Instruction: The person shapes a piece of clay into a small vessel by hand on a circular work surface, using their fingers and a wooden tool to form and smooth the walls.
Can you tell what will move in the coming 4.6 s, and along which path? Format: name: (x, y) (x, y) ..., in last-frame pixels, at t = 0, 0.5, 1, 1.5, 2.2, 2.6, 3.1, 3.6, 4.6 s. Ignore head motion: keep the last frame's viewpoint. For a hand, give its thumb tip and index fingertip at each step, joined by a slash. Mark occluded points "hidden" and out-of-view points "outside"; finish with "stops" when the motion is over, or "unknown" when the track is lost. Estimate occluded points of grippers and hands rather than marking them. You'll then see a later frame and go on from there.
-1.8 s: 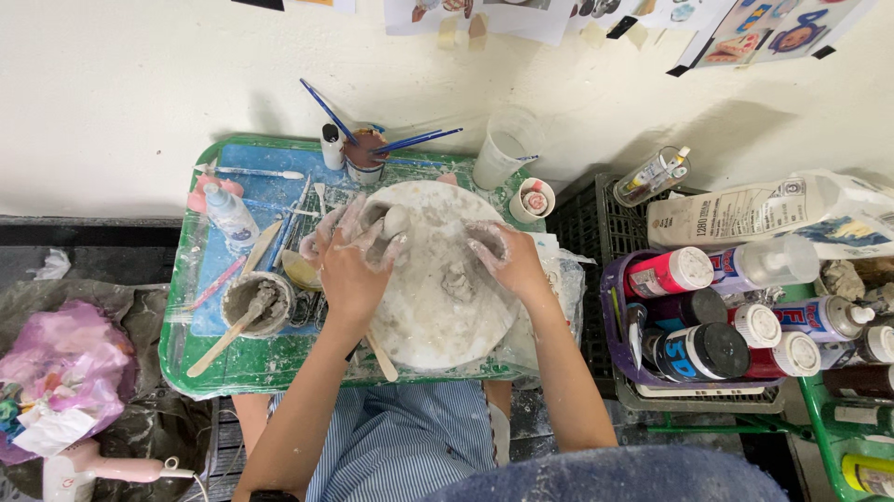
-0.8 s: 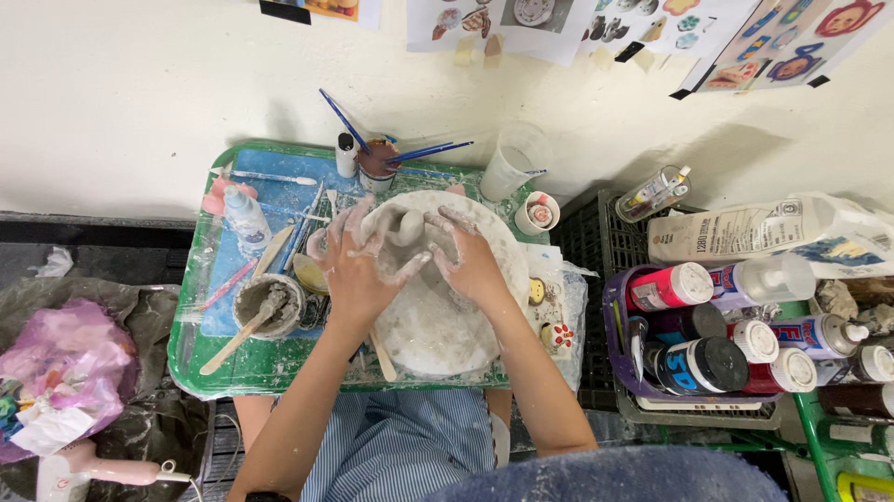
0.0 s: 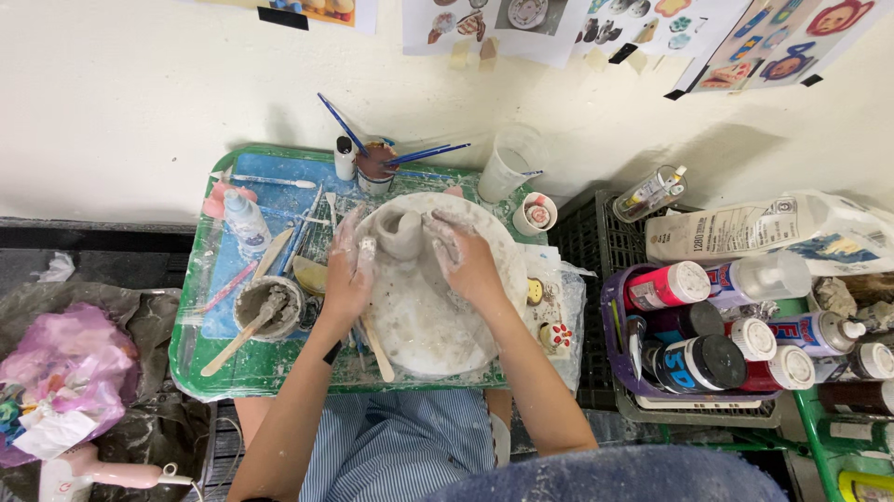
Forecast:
small grey clay vessel: (400, 234) (388, 272) (408, 302) (411, 311) stops
flat wooden modelling tool: (376, 347) (444, 364) (500, 340) (502, 323) stops
left hand: (373, 246)/(362, 213) (373, 291)/(363, 253) (386, 316)/(396, 286) (388, 328)/(397, 301) (382, 332)/(398, 304) (386, 327)/(398, 302) (384, 331)/(402, 293) (386, 332)/(406, 294) (432, 326)/(418, 286)
right hand: (436, 243)/(430, 220) (431, 290)/(439, 259) (416, 306)/(422, 270) (422, 319)/(434, 270) (423, 325)/(437, 275) (427, 318)/(442, 267) (404, 310)/(432, 268) (417, 320)/(434, 272) (469, 286)/(485, 243)

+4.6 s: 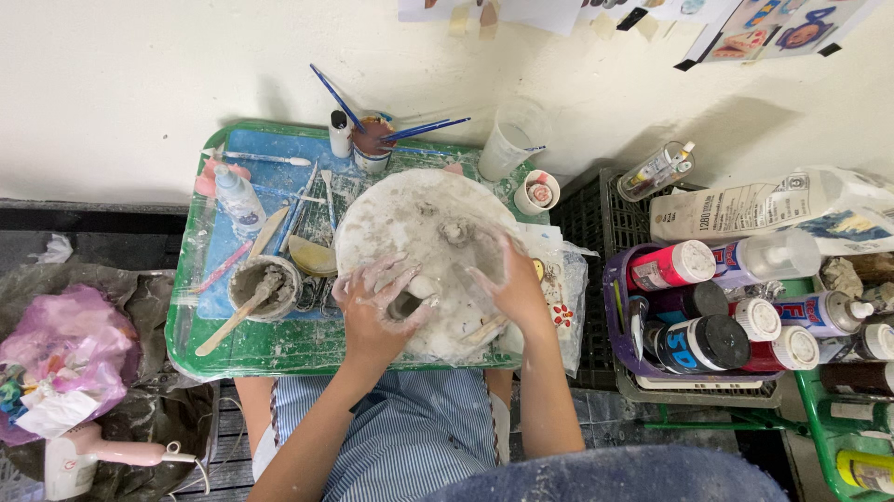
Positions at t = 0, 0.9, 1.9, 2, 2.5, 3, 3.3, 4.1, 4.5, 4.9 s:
small grey clay vessel: (409, 300) (414, 301) (423, 307) (422, 309) (421, 311) (426, 311) (426, 310) (431, 311) stops
left hand: (430, 312)/(415, 271) (399, 299)/(414, 270) (426, 322)/(418, 275) (435, 325)/(419, 277) (441, 314)/(427, 280) (442, 313)/(428, 279) (445, 314)/(431, 278) (418, 338)/(400, 271) (409, 321)/(402, 279) (404, 332)/(400, 281)
right hand: (468, 271)/(484, 226) (467, 292)/(470, 260) (454, 324)/(475, 284) (457, 324)/(475, 281) (459, 327)/(478, 284) (465, 324)/(481, 283) (495, 314)/(515, 278) (462, 321)/(481, 280) (455, 315)/(474, 276) (424, 300)/(463, 254)

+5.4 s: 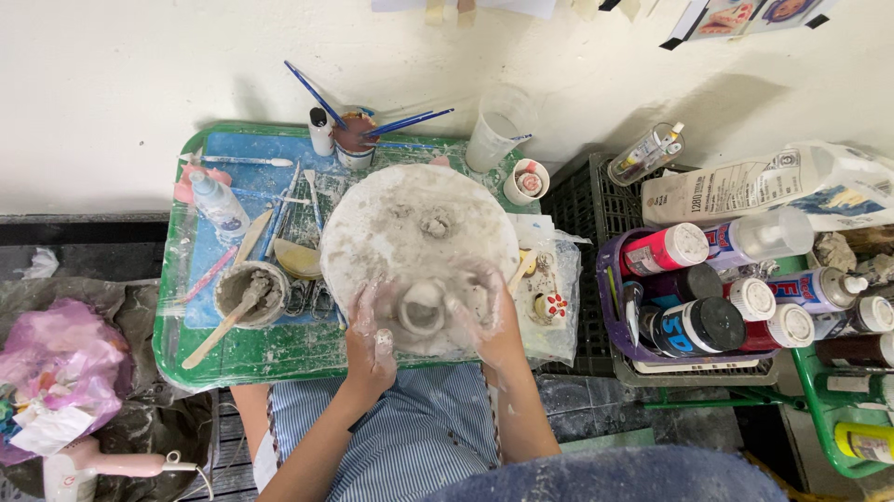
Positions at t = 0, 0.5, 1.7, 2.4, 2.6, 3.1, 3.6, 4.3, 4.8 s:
left hand: (387, 325)/(390, 278) (405, 310)/(416, 277) (395, 320)/(422, 278) (395, 317)/(422, 280) (396, 316)/(423, 281) (391, 312)/(412, 279) (388, 309)/(419, 283) (408, 321)/(428, 292) (406, 318)/(430, 285)
right hand: (448, 299)/(461, 259) (442, 316)/(457, 270) (427, 309)/(456, 265) (445, 310)/(451, 259) (442, 306)/(448, 258) (443, 321)/(449, 268) (436, 315)/(451, 268) (433, 316)/(442, 274) (420, 314)/(449, 259)

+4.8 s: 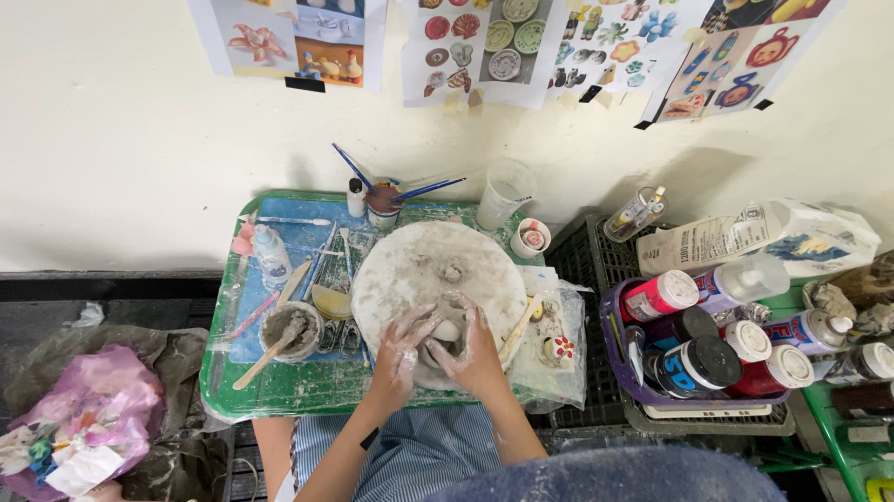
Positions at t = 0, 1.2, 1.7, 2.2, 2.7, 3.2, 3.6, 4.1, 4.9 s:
left hand: (416, 345)/(437, 316) (402, 339)/(416, 308) (407, 343)/(415, 311) (420, 349)/(417, 314) (423, 347)/(425, 313) (410, 345)/(425, 313) (411, 341)/(427, 314) (430, 366)/(423, 320) (435, 366)/(425, 320)
right hand: (429, 343)/(455, 292) (436, 343)/(442, 299) (435, 338)/(441, 310) (436, 340)/(448, 300) (434, 340)/(441, 308) (431, 342)/(452, 283) (431, 341)/(452, 280) (442, 342)/(445, 305) (443, 335)/(445, 301)

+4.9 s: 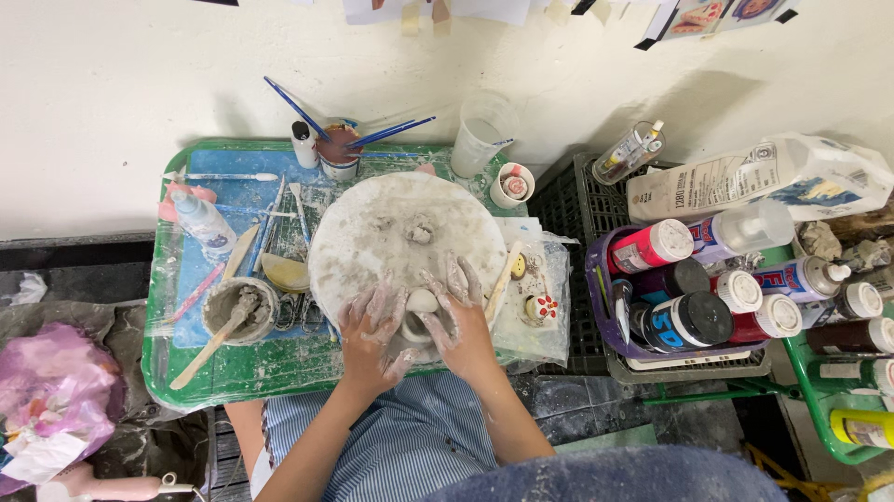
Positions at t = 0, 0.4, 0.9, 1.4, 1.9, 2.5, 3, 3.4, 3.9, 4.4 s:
left hand: (417, 348)/(404, 300) (417, 347)/(407, 296) (418, 346)/(405, 296) (409, 332)/(399, 288) (394, 326)/(408, 292) (397, 326)/(408, 293) (395, 328)/(406, 295) (400, 330)/(408, 293) (401, 322)/(403, 298) (411, 348)/(410, 311)
right hand: (423, 316)/(425, 279) (413, 323)/(426, 288) (429, 320)/(432, 281) (441, 322)/(454, 274) (410, 321)/(442, 252) (428, 319)/(452, 263) (412, 320)/(432, 276) (434, 316)/(460, 281) (435, 319)/(444, 280) (442, 306)/(443, 286)

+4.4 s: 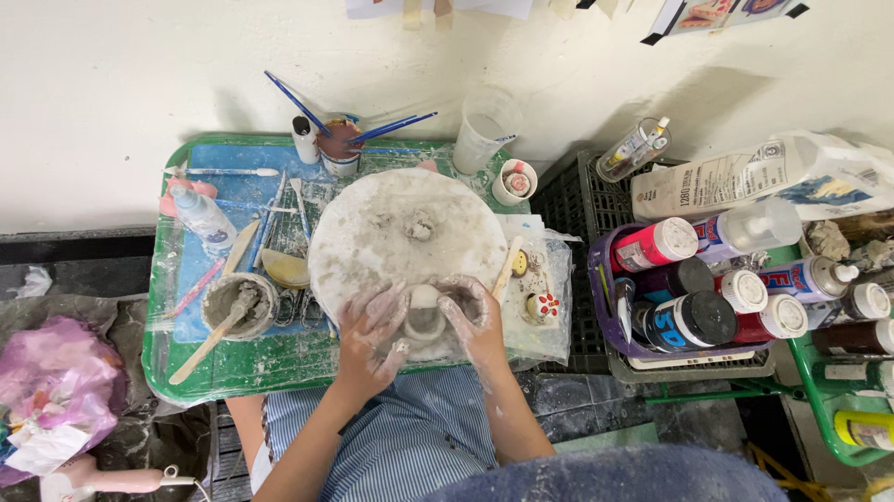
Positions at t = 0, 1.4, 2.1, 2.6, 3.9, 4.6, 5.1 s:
small grey clay vessel: (423, 311) (377, 309) (350, 281) (356, 283) (384, 304) (398, 304) (401, 306)
flat wooden modelling tool: (504, 273) (453, 344) (433, 349) (465, 347) (494, 307) stops
left hand: (409, 344)/(408, 306) (401, 336)/(364, 275) (385, 294)/(349, 242) (382, 297)/(353, 253) (351, 280)/(384, 276) (373, 298)/(385, 259) (382, 291)/(404, 264)
right hand: (441, 301)/(442, 281) (445, 293)/(438, 261) (438, 279)/(448, 246) (389, 318)/(390, 298) (388, 299)/(398, 259) (395, 300)/(426, 248) (406, 304)/(442, 249)

